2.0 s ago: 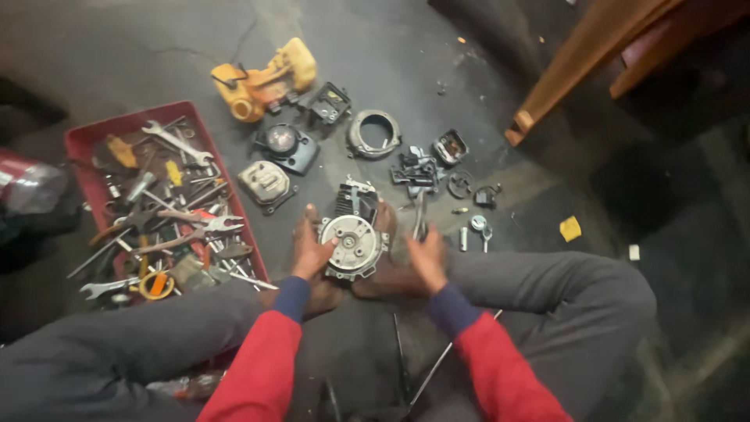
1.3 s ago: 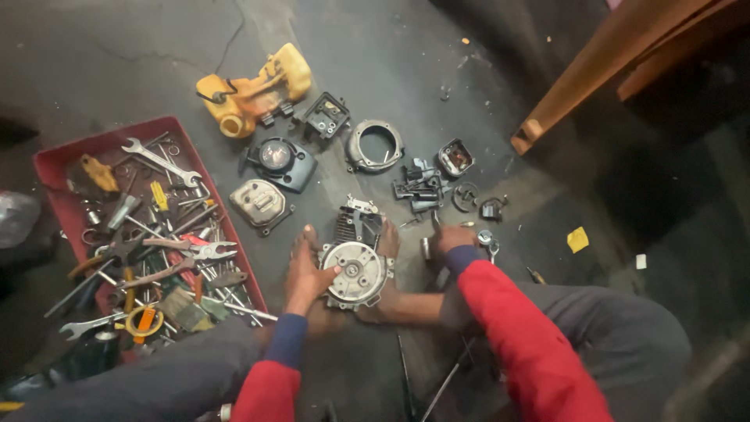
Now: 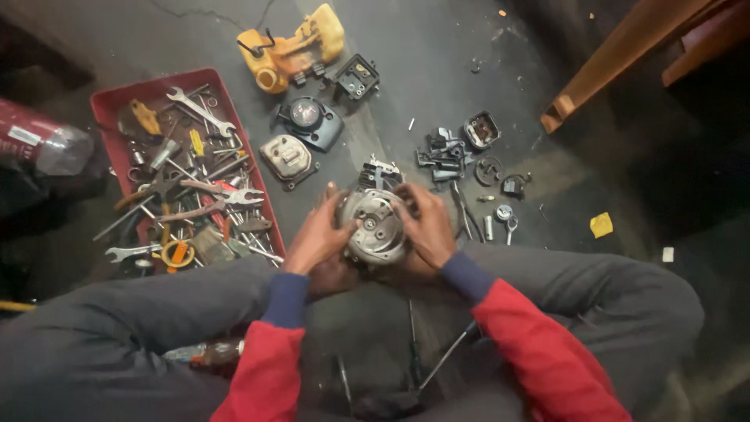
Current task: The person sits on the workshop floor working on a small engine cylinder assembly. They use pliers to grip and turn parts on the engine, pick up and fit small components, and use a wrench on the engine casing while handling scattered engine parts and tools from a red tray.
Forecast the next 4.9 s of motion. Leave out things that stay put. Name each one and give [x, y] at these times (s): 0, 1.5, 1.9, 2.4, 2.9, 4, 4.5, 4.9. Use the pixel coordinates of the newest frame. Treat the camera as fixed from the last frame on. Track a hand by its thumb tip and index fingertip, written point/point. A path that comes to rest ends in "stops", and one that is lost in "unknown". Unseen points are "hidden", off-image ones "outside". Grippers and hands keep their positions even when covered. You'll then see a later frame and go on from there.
grey metal ring housing: [374, 225] [421, 211] [436, 206] [450, 204] [461, 203] [453, 204] [445, 203] [450, 187]
small engine block with flywheel: [376, 211] [421, 197] [434, 193] [448, 192] [460, 190] [452, 191] [447, 190] [456, 172]
left hand: [361, 221]/[346, 187] [404, 189]/[388, 173] [416, 185]/[398, 170] [430, 182]/[412, 165] [444, 180]/[429, 167] [426, 184]/[415, 180] [415, 187]/[410, 175] [418, 170]/[412, 162]
right hand: [392, 200]/[396, 191] [456, 223]/[457, 204] [477, 217]/[473, 196] [486, 208]/[483, 195] [493, 204]/[492, 194] [490, 201]/[488, 195] [511, 169]/[513, 157] [449, 143]/[456, 109]

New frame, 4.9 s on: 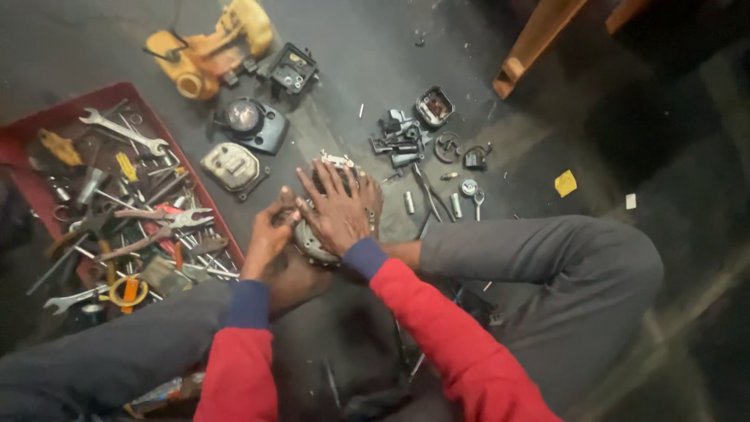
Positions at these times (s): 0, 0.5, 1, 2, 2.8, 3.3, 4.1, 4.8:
grey metal ring housing: [322, 234] [336, 223] [328, 233] [356, 234] stops
small engine block with flywheel: [328, 217] [337, 208] [330, 216] [356, 216] stops
left hand: [299, 214]/[295, 203] [309, 193]/[310, 190] [301, 199]/[304, 199] [309, 179]/[306, 180] [312, 181]/[308, 183] [314, 179]/[309, 180] [312, 183]/[313, 187] [312, 185]/[311, 186]
right hand: [298, 201]/[301, 164] [343, 171]/[347, 155] [325, 185]/[336, 165] [394, 137]/[405, 125] [426, 148]/[428, 148] [406, 131]/[415, 124] [442, 157]/[440, 157] [411, 142]/[417, 141]

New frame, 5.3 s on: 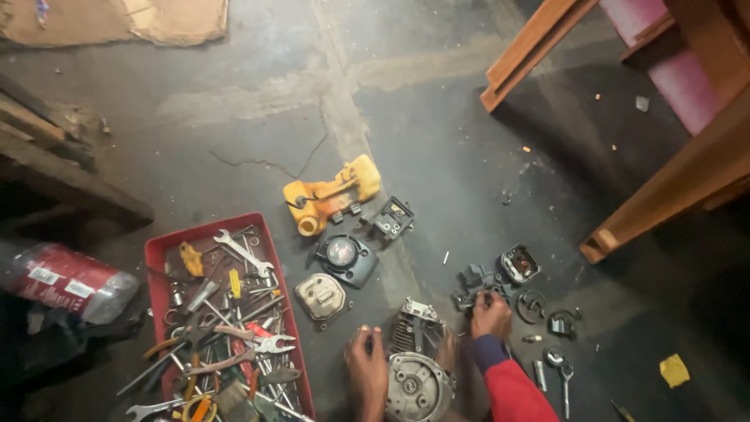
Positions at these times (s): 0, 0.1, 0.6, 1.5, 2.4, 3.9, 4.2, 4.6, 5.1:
left hand: [377, 332]/[371, 330] [376, 332]/[370, 331] [374, 331]/[368, 330] [377, 375]/[380, 362] [368, 376]/[372, 366] [370, 382]/[371, 371] [370, 379]/[373, 374] stops
right hand: [480, 293]/[485, 295] [477, 294]/[483, 294] [481, 292]/[486, 290] outside/[445, 411] outside [462, 417]/[457, 401] [460, 411]/[453, 406] [456, 407]/[455, 402] [452, 415]/[455, 410]

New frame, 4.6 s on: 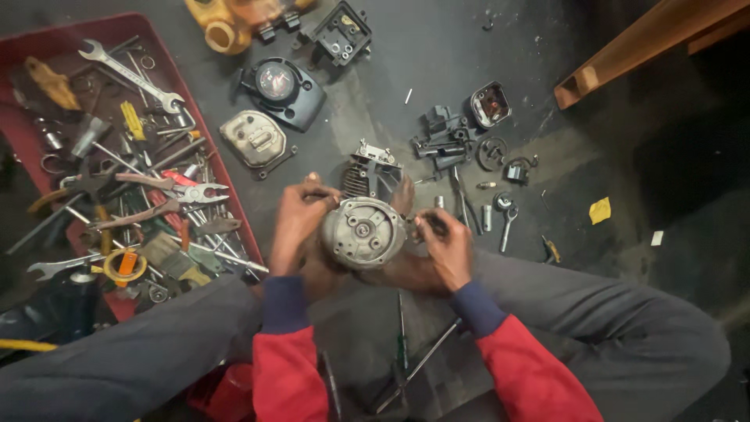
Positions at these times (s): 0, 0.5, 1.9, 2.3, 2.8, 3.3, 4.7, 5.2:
left hand: [333, 200]/[336, 193] [335, 200]/[336, 196] [337, 199]/[338, 197] [337, 205]/[338, 202] [333, 201]/[332, 197] [316, 284]/[324, 273] [265, 256]/[281, 250] [277, 250]/[294, 244]
right hand: [419, 221]/[418, 218] [415, 226]/[418, 223] [413, 230]/[416, 227] [409, 231]/[416, 226] [436, 221]/[431, 213] [414, 286]/[414, 257] [374, 308]/[356, 288] [352, 288]/[363, 283]

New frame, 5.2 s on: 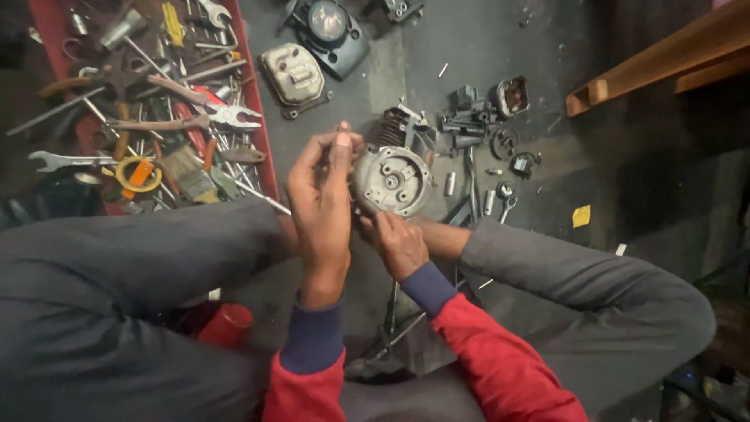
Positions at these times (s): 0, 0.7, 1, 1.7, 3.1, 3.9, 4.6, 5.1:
teal T-handle wrench: hidden hidden hidden hidden [446, 274] [441, 247] [430, 244] [431, 256]
left hand: [343, 139]/[356, 140] [393, 156]/[400, 162] [431, 181]/[427, 178] [399, 232]/[392, 227] [401, 228]/[395, 226] [420, 241]/[419, 230] [405, 245]/[408, 230] [399, 242]/[403, 230]
right hand: [366, 227]/[377, 224] [579, 257]/[602, 239] [666, 321]/[688, 303] [618, 284]/[631, 264] [475, 274]/[448, 255] [462, 259]/[445, 243] [460, 275]/[448, 247] [466, 284]/[456, 239]

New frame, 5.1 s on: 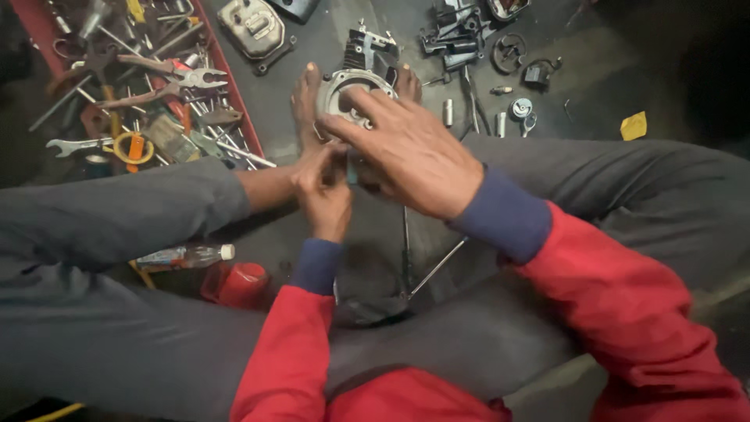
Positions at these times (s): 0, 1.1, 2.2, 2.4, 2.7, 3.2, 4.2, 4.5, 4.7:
teal T-handle wrench: [353, 164] [334, 151] [342, 135] [342, 116] [348, 111] [346, 119] [355, 122] [354, 113] [361, 104]
left hand: [338, 164]/[338, 149] [346, 149]/[336, 137] [346, 140]/[343, 123] [343, 140]/[341, 123] [346, 136]/[346, 123] [347, 130]/[350, 115] [351, 124]/[349, 110] [353, 124]/[351, 105] [355, 123]/[353, 111]
right hand: [376, 182]/[332, 122] [364, 163]/[347, 134] [367, 128]/[355, 100] [365, 130]/[357, 110] [370, 153]/[382, 142] [372, 141]/[329, 103] [342, 114]/[339, 76] [346, 94]/[342, 56] [345, 122]/[352, 89]

